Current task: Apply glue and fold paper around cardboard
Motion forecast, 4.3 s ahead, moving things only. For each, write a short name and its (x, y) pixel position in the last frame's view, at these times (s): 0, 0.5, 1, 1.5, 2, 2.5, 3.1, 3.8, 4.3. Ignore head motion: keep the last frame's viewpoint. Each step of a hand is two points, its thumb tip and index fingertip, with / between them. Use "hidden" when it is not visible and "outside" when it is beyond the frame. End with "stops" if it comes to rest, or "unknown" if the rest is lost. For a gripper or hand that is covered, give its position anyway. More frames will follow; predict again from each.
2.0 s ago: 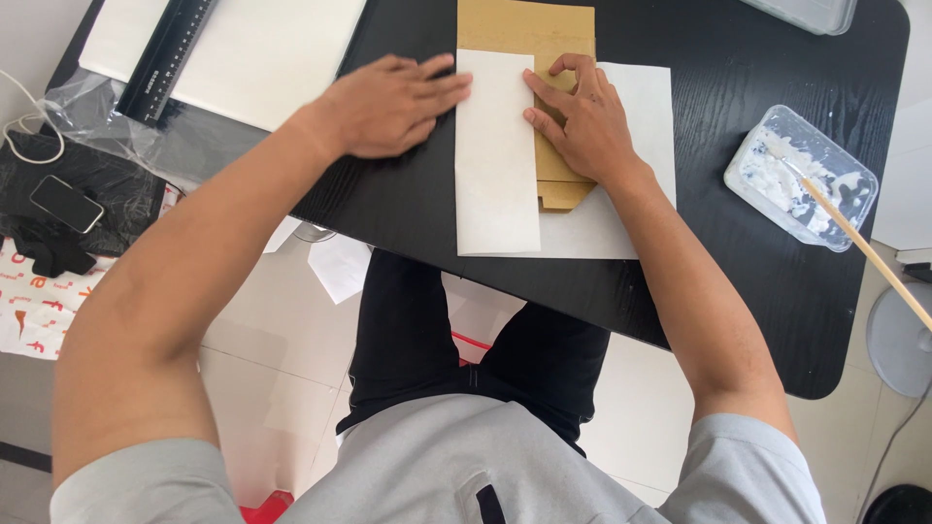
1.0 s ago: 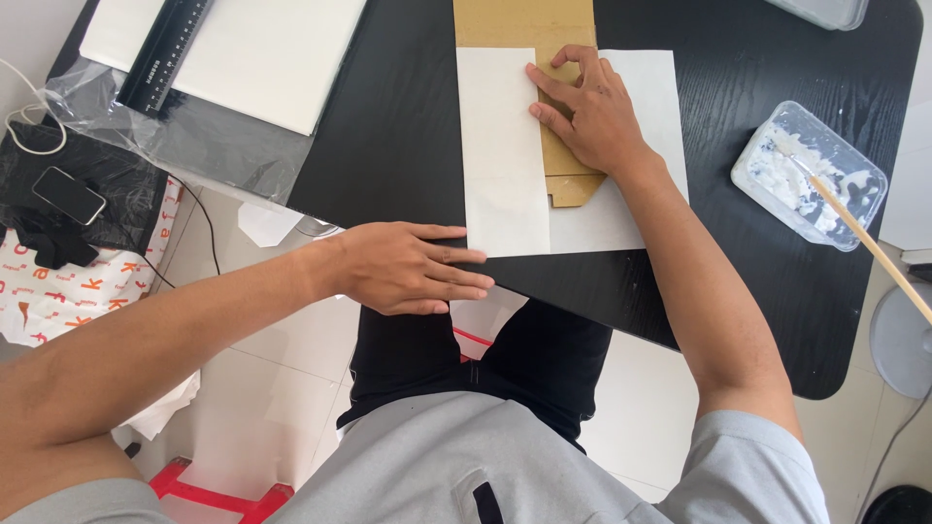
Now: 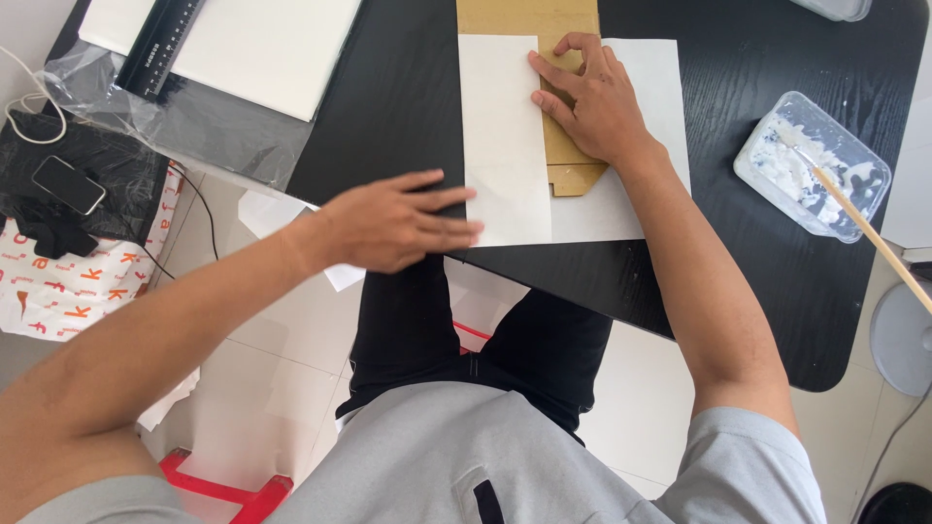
white paper sheet: (571, 141) (576, 138) (574, 140) (576, 139) (571, 138) (579, 135) (552, 133) (537, 136) (537, 134)
brown cardboard template: (539, 82) (543, 78) (551, 78) (550, 77) (548, 78) (549, 74) (545, 74) (527, 10) (526, 7)
left hand: (430, 255)/(477, 246) (488, 101)/(515, 91) (499, 102)/(527, 85) (500, 102)/(527, 85) (500, 102)/(528, 85) (500, 100)/(526, 84) (501, 101)/(527, 85) (503, 105)/(527, 64) (505, 107)/(536, 70)
right hand: (536, 91)/(533, 58) (538, 88)/(535, 51) (622, 72)/(633, 34) (634, 98)/(683, 34) (626, 114)/(668, 51) (659, 98)/(717, 43) (619, 89)/(626, 105) (524, 138)/(551, 145) (526, 116)/(543, 121)

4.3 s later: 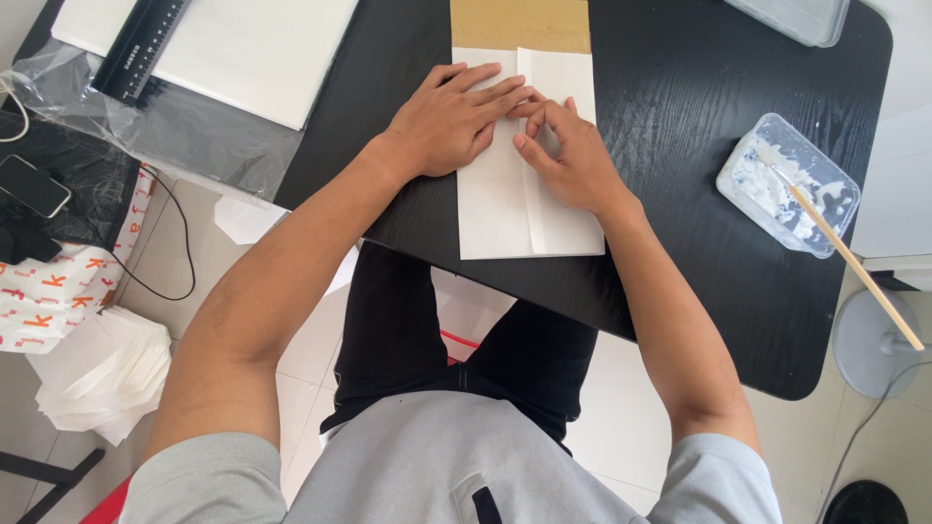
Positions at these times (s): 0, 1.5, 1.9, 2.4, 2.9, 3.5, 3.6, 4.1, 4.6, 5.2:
white paper sheet: (529, 153) (531, 150) (533, 150) (532, 150) (531, 152) (532, 151) (532, 152) (529, 152) (514, 171) (553, 179)
brown cardboard template: (520, 29) (528, 43) (527, 48) (525, 45) (525, 33) (528, 43) (528, 46) (517, 45) (477, 53) (510, 112)
left hand: (497, 124)/(528, 89) (499, 118)/(526, 97) (500, 118)/(527, 97) (498, 118)/(525, 96) (498, 120)/(526, 98) (500, 120)/(527, 97) (499, 119)/(527, 97) (493, 120)/(521, 97) (469, 149)/(492, 110) (476, 154)/(505, 129)
right hand: (518, 135)/(535, 141) (591, 156)/(646, 89) (595, 205)/(649, 127) (610, 246)/(645, 156) (589, 90)/(622, 54) (592, 149)/(645, 88) (594, 177)/(647, 109) (593, 263)/(631, 181) (596, 238)/(595, 232) (834, 274)/(843, 281)

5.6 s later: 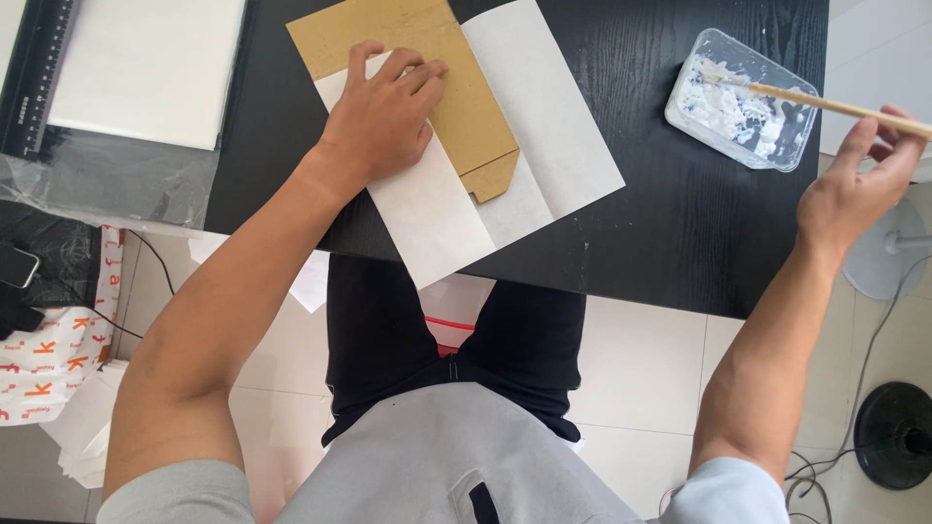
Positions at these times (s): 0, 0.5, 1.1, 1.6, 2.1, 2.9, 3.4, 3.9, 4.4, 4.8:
brown cardboard template: (414, 87) (411, 85) (393, 88) stops
wooden glue brush: (830, 105) (856, 63) (859, 79) (869, 79) (865, 71) (862, 64) (862, 56) (860, 43) (846, 53) (839, 53)
left hand: (419, 110)/(432, 94) (513, 113)/(489, 110) (512, 104)/(481, 102) (505, 90)/(484, 93) (495, 80)/(488, 84) (495, 80)/(500, 82) stops
right hand: (874, 123)/(888, 110) (920, 53)/(906, 56) (904, 58)/(892, 70) (907, 70)/(894, 77) (893, 65)/(875, 69) (887, 51)/(872, 57) (881, 50)/(865, 54) outside/(922, 45) (899, 42)/(882, 50) (878, 52)/(862, 48)

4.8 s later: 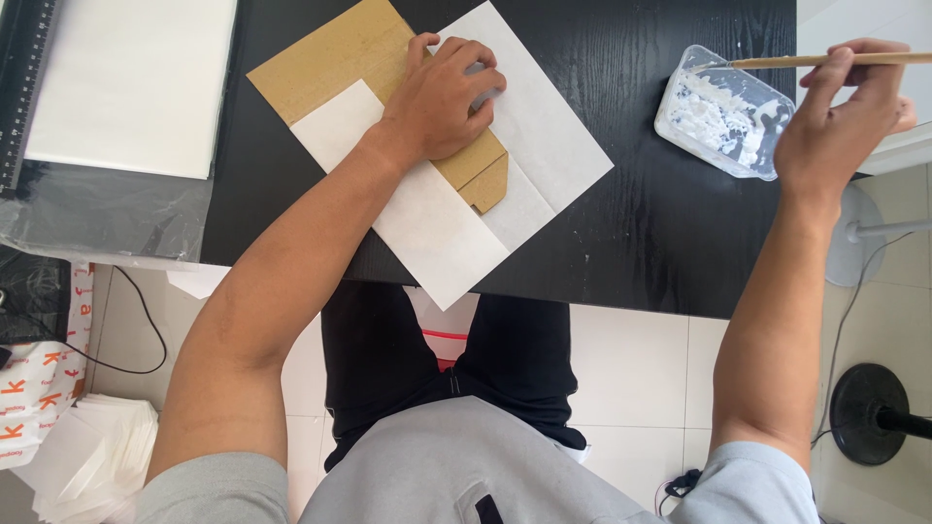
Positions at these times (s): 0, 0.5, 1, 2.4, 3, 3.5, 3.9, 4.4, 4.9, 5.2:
wooden glue brush: (815, 61) (817, 68) (809, 67) (834, 71) (842, 69) (838, 78) (833, 85) (821, 79) (834, 74) (826, 69)
right hand: (848, 59)/(833, 55) (833, 63)/(818, 62) (808, 62)/(794, 67) (885, 60)/(868, 62) (898, 58)/(877, 64) (894, 67)/(876, 73) (864, 71)/(850, 72) (839, 72)/(823, 74) (929, 64)/(892, 72) (930, 77)/(892, 72)

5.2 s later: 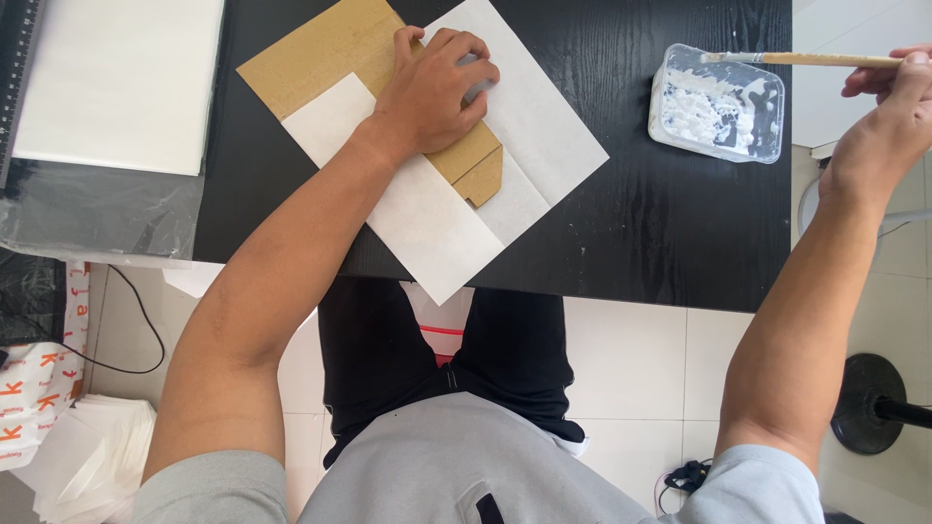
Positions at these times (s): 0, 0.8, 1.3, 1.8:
wooden glue brush: (821, 60) (805, 71) (809, 53) (730, 35)
left hand: (482, 90)/(490, 85) (480, 90)/(491, 86) (482, 90)/(493, 74) (482, 95)/(487, 64)
right hand: (925, 65)/(888, 62) (826, 69)/(809, 65) (895, 54)/(871, 57) (749, 24)/(744, 35)

